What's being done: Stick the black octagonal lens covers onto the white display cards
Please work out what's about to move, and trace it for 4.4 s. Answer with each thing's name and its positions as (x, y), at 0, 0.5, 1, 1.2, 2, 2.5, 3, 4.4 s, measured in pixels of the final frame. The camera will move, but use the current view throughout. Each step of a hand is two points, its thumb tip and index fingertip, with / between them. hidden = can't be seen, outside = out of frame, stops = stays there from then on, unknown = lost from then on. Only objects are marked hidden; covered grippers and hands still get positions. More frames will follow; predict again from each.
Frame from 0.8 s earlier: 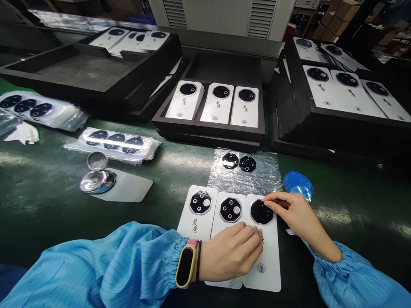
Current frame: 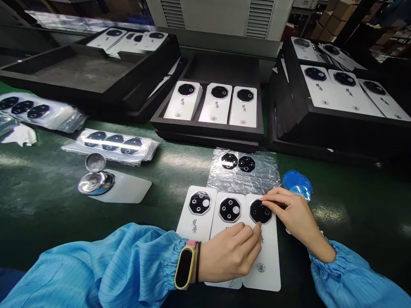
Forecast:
white display card: (263, 243) (263, 243) (263, 243) (263, 243) (263, 243) (265, 250) (280, 284) (265, 274)
black octagonal lens cover: (261, 211) (259, 211) (258, 212) (258, 211) (261, 212) (264, 217) (283, 245) (274, 238)
left hand: (254, 245)/(258, 234) (255, 244)/(259, 234) (254, 244)/(259, 233) (255, 245)/(259, 235) (254, 246)/(261, 233) (258, 245)/(267, 237) (268, 263)/(264, 272) (269, 269)/(267, 267)
right hand: (264, 198)/(258, 203) (267, 198)/(257, 204) (271, 205)/(259, 212) (274, 207)/(261, 214) (290, 201)/(271, 199) (278, 203)/(280, 206) (295, 219)/(289, 206) (277, 256)/(278, 262)

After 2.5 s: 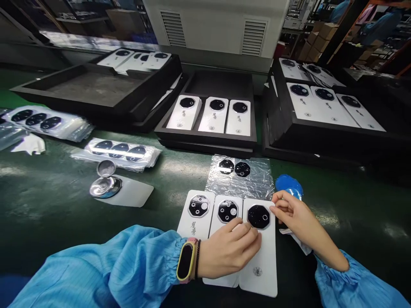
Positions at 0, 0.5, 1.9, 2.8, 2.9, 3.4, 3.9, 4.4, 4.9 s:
white display card: (259, 247) (270, 271) (258, 265) (252, 265) (252, 267) (255, 270) (259, 280) (273, 241) (269, 245)
black octagonal lens cover: (258, 216) (272, 238) (265, 233) (263, 235) (263, 237) (266, 244) (261, 252) (269, 211) (265, 215)
white display card: (223, 228) (223, 228) (223, 228) (223, 228) (223, 228) (223, 228) (223, 228) (223, 228) (235, 238)
left hand: (252, 242)/(261, 235) (257, 250)/(255, 260) (259, 256)/(258, 257) (257, 255)/(248, 261) (257, 257)/(245, 262) (259, 264)/(247, 263) (261, 237)/(238, 255) (246, 254)/(239, 255) (248, 287)/(258, 263)
right hand: (269, 203)/(272, 206) (282, 214)/(279, 205) (266, 247)/(268, 253) (276, 235)/(275, 254) (277, 231)/(284, 257) (276, 233)/(285, 260) (268, 234)/(279, 257) (278, 195)/(270, 198) (254, 181)/(248, 177)

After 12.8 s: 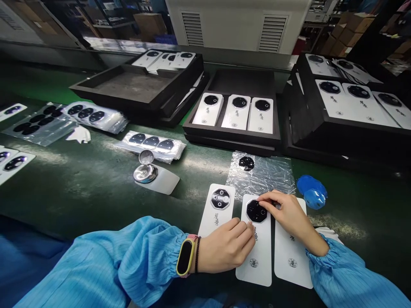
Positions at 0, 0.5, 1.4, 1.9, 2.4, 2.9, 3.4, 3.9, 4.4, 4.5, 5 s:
white display card: (256, 240) (256, 240) (256, 240) (256, 240) (256, 240) (256, 240) (256, 240) (257, 241) (271, 265) (271, 266) (274, 270)
black octagonal lens cover: (257, 210) (257, 211) (257, 210) (257, 211) (256, 210) (256, 210) (256, 210) (259, 213) (275, 231) (275, 232) (274, 237)
left hand: (250, 241)/(253, 232) (250, 240)/(253, 231) (248, 239)/(249, 234) (249, 240)/(250, 233) (246, 238)/(249, 234) (247, 238)/(248, 236) (248, 240)/(250, 233) (250, 238)/(256, 231) (258, 242)/(255, 256) (257, 246)/(256, 260) (259, 251)/(250, 264)
right hand: (260, 199)/(254, 203) (261, 199)/(254, 203) (260, 198)/(255, 203) (264, 202)/(254, 205) (266, 202)/(253, 205) (267, 203)/(253, 205) (277, 198)/(264, 199) (271, 199)/(272, 204) (286, 208)/(286, 210) (284, 209)/(284, 210) (281, 211)/(283, 212)

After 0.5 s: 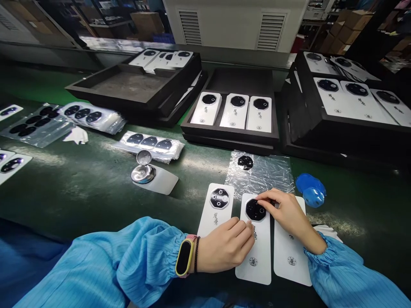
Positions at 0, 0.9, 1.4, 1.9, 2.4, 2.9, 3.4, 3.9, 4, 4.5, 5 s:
white display card: (256, 239) (256, 239) (256, 239) (256, 239) (256, 239) (256, 239) (256, 240) (270, 263) (270, 264) (273, 269) (274, 255)
black octagonal lens cover: (256, 210) (256, 209) (255, 209) (255, 209) (254, 209) (255, 209) (258, 212) (273, 230) (273, 231) (272, 236) (273, 240)
left hand: (249, 239)/(252, 229) (247, 238)/(248, 233) (248, 239)/(249, 232) (245, 237)/(248, 233) (246, 237)/(247, 235) (247, 238)/(249, 232) (249, 237)/(255, 230) (256, 241)/(253, 255) (255, 245)/(254, 258) (257, 250)/(248, 263) (254, 240)/(246, 251)
right hand: (259, 198)/(253, 202) (259, 197)/(253, 202) (263, 201)/(252, 203) (265, 201)/(252, 204) (266, 202)/(252, 204) (276, 197)/(263, 198) (270, 198)/(271, 203) (284, 207)/(284, 208) (282, 208)/(282, 209) (279, 209)/(281, 211) (298, 243)/(284, 243)

